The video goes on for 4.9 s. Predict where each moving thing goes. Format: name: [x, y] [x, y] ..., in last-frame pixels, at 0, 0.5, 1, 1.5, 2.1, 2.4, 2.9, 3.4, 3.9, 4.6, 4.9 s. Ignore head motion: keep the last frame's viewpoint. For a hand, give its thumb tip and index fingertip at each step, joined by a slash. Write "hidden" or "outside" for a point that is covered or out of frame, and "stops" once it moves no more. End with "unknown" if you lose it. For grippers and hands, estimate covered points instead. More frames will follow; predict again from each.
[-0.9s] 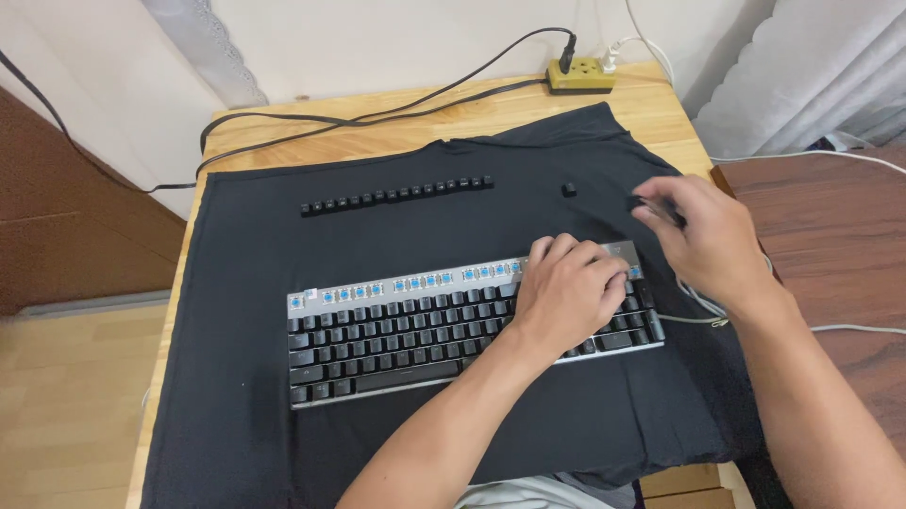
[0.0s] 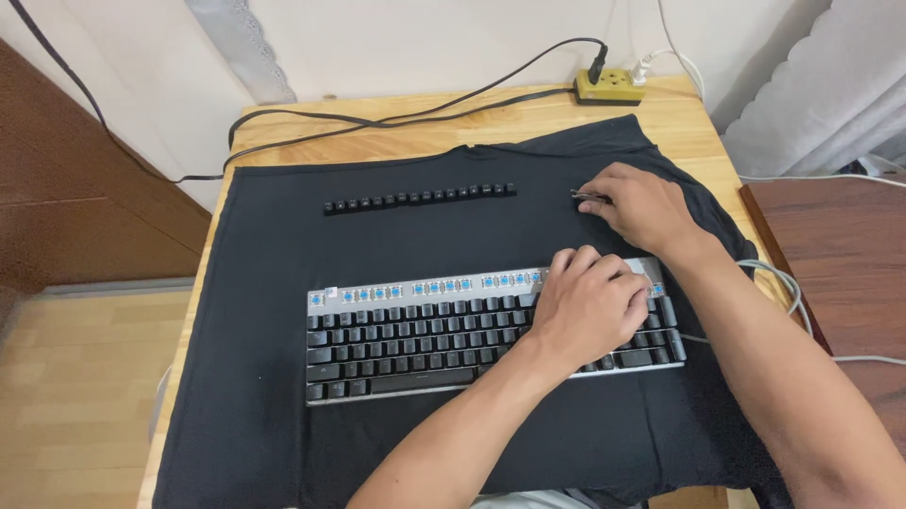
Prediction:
metal tweezers: [590, 195] [594, 199] [658, 259] [664, 267] [651, 271] [660, 276] [696, 280] [682, 276] [711, 311] [661, 294] [687, 264]
black keycap: [606, 208] [581, 203] stops
black keycap: hidden hidden hidden hidden hidden hidden [633, 287] [632, 282] [625, 277] [626, 272] [661, 245]
left hand: [639, 290]/[638, 290] [642, 292]/[639, 292] [630, 297]/[630, 288] [624, 297]/[624, 288] [609, 307]/[612, 285] [610, 309]/[612, 285] [643, 318]/[628, 272] [639, 296]/[636, 273] [629, 288]/[636, 260] [614, 286]/[631, 251] [616, 284]/[636, 261]
right hand: [581, 204]/[583, 194] [583, 207]/[582, 191] [652, 265]/[650, 250] [645, 284]/[646, 272] [628, 277]/[641, 288] [633, 277]/[632, 281] [652, 279]/[649, 276] [646, 275]/[644, 274] [661, 269]/[663, 277] [629, 279]/[630, 260] [658, 254]/[659, 236]

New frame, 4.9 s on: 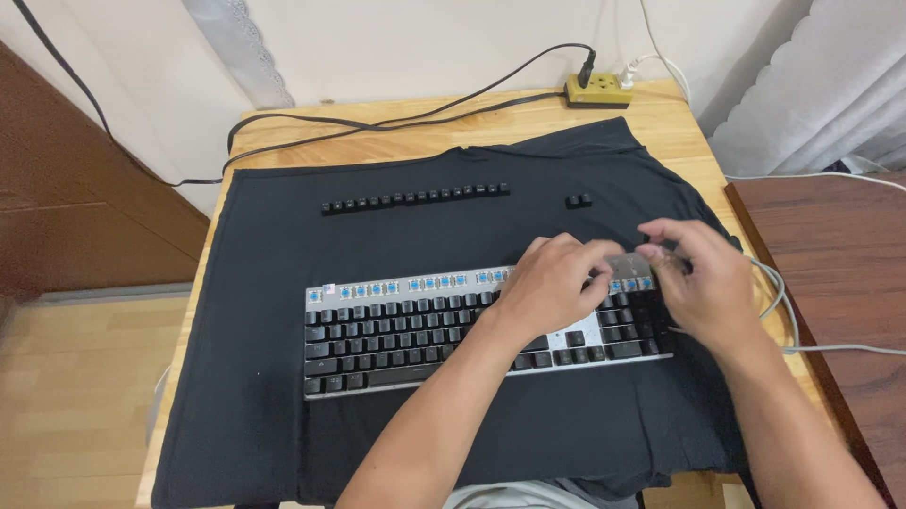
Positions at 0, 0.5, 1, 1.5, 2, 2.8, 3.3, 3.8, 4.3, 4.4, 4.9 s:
metal tweezers: [671, 256] [612, 193] [563, 196] [600, 196] [646, 249] [621, 273] [651, 264] [657, 263] [684, 278] [675, 279] [635, 280]
black keycap: [646, 239] [594, 196] [579, 198] [563, 201] stops
black keycap: [594, 281] [594, 281] [594, 281] [594, 281] [594, 281] [594, 281] [598, 272] [610, 263] stops
left hand: [603, 276]/[622, 255] [615, 283]/[610, 289] [613, 284]/[609, 286] [604, 290]/[605, 284] [599, 290]/[598, 285] [588, 297]/[593, 281] [620, 305]/[608, 261] [619, 277]/[616, 258] [606, 276]/[611, 247] [606, 273]/[610, 249] [600, 268]/[604, 255]
right hand: [644, 248]/[644, 230] [603, 200]/[599, 187] [566, 204]/[562, 191] [595, 214]/[584, 191] [620, 272]/[617, 259] [602, 273]/[605, 278] [618, 263]/[619, 261] [626, 257]/[623, 256] [637, 255]/[638, 264] [655, 260]/[653, 289] [605, 267]/[604, 252]

